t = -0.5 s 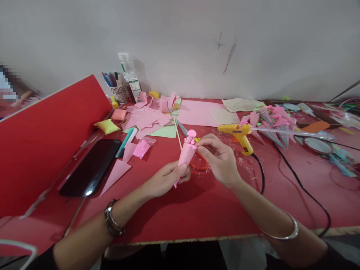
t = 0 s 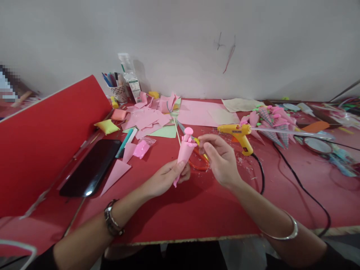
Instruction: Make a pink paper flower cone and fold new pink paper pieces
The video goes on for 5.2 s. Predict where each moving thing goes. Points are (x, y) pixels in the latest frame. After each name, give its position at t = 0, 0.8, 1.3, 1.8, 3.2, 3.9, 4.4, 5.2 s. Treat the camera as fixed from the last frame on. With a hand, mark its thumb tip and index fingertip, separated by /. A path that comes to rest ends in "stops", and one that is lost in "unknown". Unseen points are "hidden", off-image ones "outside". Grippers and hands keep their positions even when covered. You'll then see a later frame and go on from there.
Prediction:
pink paper cone with flower topping: (185, 151) (196, 149) (191, 146) (171, 134) (171, 135) (185, 147) (184, 145) (187, 152)
left hand: (187, 159)/(181, 177) (197, 178)/(191, 178) (189, 159)/(189, 172) (176, 147)/(179, 159) (177, 148)/(175, 164) (191, 163)/(184, 179) (191, 163)/(181, 180) (191, 166)/(187, 180)
right hand: (203, 144)/(200, 140) (198, 145)/(194, 147) (185, 156)/(185, 158) (171, 172)/(174, 167) (174, 177)/(174, 183) (184, 161)/(184, 164) (186, 166)/(184, 168) (175, 171)/(174, 174)

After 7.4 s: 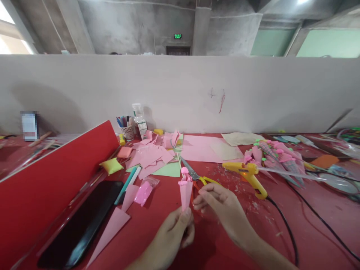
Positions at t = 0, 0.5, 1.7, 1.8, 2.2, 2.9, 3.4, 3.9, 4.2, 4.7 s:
pink paper cone with flower topping: (186, 192) (185, 191) (195, 200) (195, 200) (194, 199) (195, 201) (167, 180) (175, 183) (178, 182) (179, 184)
small lump of pink clay: hidden hidden hidden hidden hidden hidden (173, 221) (175, 227) (176, 231) (179, 239)
left hand: (193, 205)/(190, 229) (193, 205)/(190, 230) (201, 215)/(195, 246) (201, 215)/(194, 245) (199, 216)/(193, 242) (202, 217)/(194, 243) (179, 191)/(178, 210) (185, 195)/(179, 215) (185, 194)/(182, 216) (185, 198)/(184, 221)
right hand: (199, 191)/(201, 196) (196, 195)/(196, 197) (204, 195)/(202, 196) (204, 195)/(202, 195) (204, 194)/(199, 191) (206, 195)/(201, 194) (179, 234)/(176, 226) (179, 228)/(177, 232) (177, 235)/(176, 242) (204, 192)/(199, 198)

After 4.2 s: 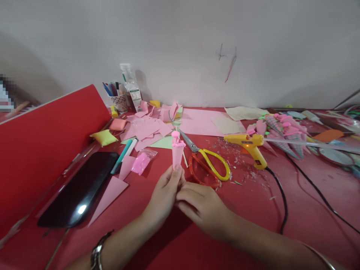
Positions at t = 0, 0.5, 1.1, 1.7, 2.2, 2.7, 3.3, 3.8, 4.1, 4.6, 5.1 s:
pink paper cone with flower topping: (177, 152) (179, 153) (193, 163) (187, 165) (190, 167) (195, 174) (194, 175) (194, 169) (171, 153) (168, 152) (168, 152)
small lump of pink clay: (175, 197) (178, 204) (179, 215) (182, 213) (181, 216) hidden hidden hidden (174, 198) stops
left hand: (185, 164)/(181, 184) (185, 167)/(183, 189) (198, 175)/(190, 198) (197, 178)/(196, 199) (198, 183)/(201, 204) (205, 191)/(205, 208) (205, 193)/(200, 212) (199, 184)/(199, 200) (184, 164)/(185, 184) (178, 161)/(182, 181) (179, 161)/(184, 178)
right hand: (176, 201)/(175, 206) (206, 162)/(201, 168) (204, 159)/(204, 164) (198, 168)/(196, 176) (206, 159)/(203, 153) (204, 166)/(198, 165) (203, 167)/(199, 167) (207, 168)/(201, 163) (187, 191)/(187, 192) (177, 198)/(172, 199) (187, 177)/(186, 181)

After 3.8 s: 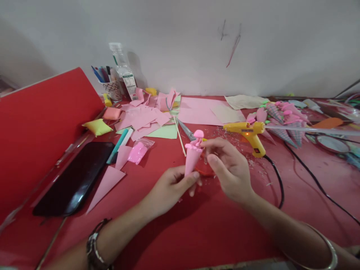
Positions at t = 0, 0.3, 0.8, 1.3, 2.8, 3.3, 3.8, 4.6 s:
pink paper cone with flower topping: (192, 157) (169, 141) (165, 140) (166, 140) (176, 145) (178, 146) (195, 159) (188, 157)
small lump of pink clay: hidden (172, 186) (171, 186) (171, 185) (176, 191) (176, 194) (177, 197) (179, 202)
left hand: (198, 172)/(198, 187) (183, 152)/(184, 172) (176, 149)/(181, 169) (177, 149)/(183, 167) (185, 155)/(189, 176) (188, 158)/(178, 181) (197, 173)/(191, 188) (196, 171)/(191, 195)
right hand: (206, 155)/(200, 150) (186, 179)/(186, 180) (176, 186)/(170, 187) (186, 165)/(185, 169) (191, 156)/(188, 151) (196, 151)/(196, 155) (190, 164)/(184, 160) (201, 146)/(198, 144)

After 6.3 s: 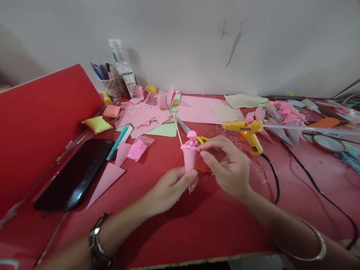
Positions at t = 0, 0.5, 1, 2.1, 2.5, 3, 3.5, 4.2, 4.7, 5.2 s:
pink paper cone with flower topping: (190, 157) (163, 144) (166, 143) (164, 141) (169, 144) (176, 149) stops
small lump of pink clay: hidden (171, 178) hidden (169, 183) (172, 186) (175, 195) stops
left hand: (197, 167)/(191, 189) (169, 144)/(176, 163) (175, 145)/(175, 167) (175, 146)/(176, 167) (182, 152)/(181, 172) (189, 161)/(191, 178) stops
right hand: (203, 151)/(200, 149) (174, 182)/(170, 179) (171, 187)/(169, 192) (187, 156)/(183, 149) (190, 153)/(189, 148) (195, 147)/(191, 144) (193, 150)/(195, 150) (196, 144)/(197, 146) (197, 145)/(200, 154) (197, 146)/(196, 143)

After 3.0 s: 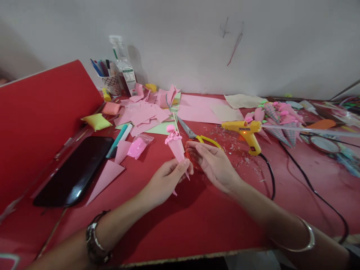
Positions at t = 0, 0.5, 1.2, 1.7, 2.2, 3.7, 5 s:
pink paper cone with flower topping: (177, 148) (177, 147) (176, 148) (176, 147) (176, 148) (187, 159) (190, 162)
left hand: (189, 160)/(190, 177) (189, 160)/(190, 178) (191, 160)/(191, 176) (190, 160)/(190, 177) (189, 160)/(190, 177) (201, 178)/(198, 191) (202, 178)/(198, 192)
right hand: (194, 146)/(191, 143) (193, 148)/(195, 149) (196, 143)/(196, 145) (197, 144)/(200, 153) (197, 145)/(196, 142) (186, 166)/(183, 164) (199, 157)/(193, 157)

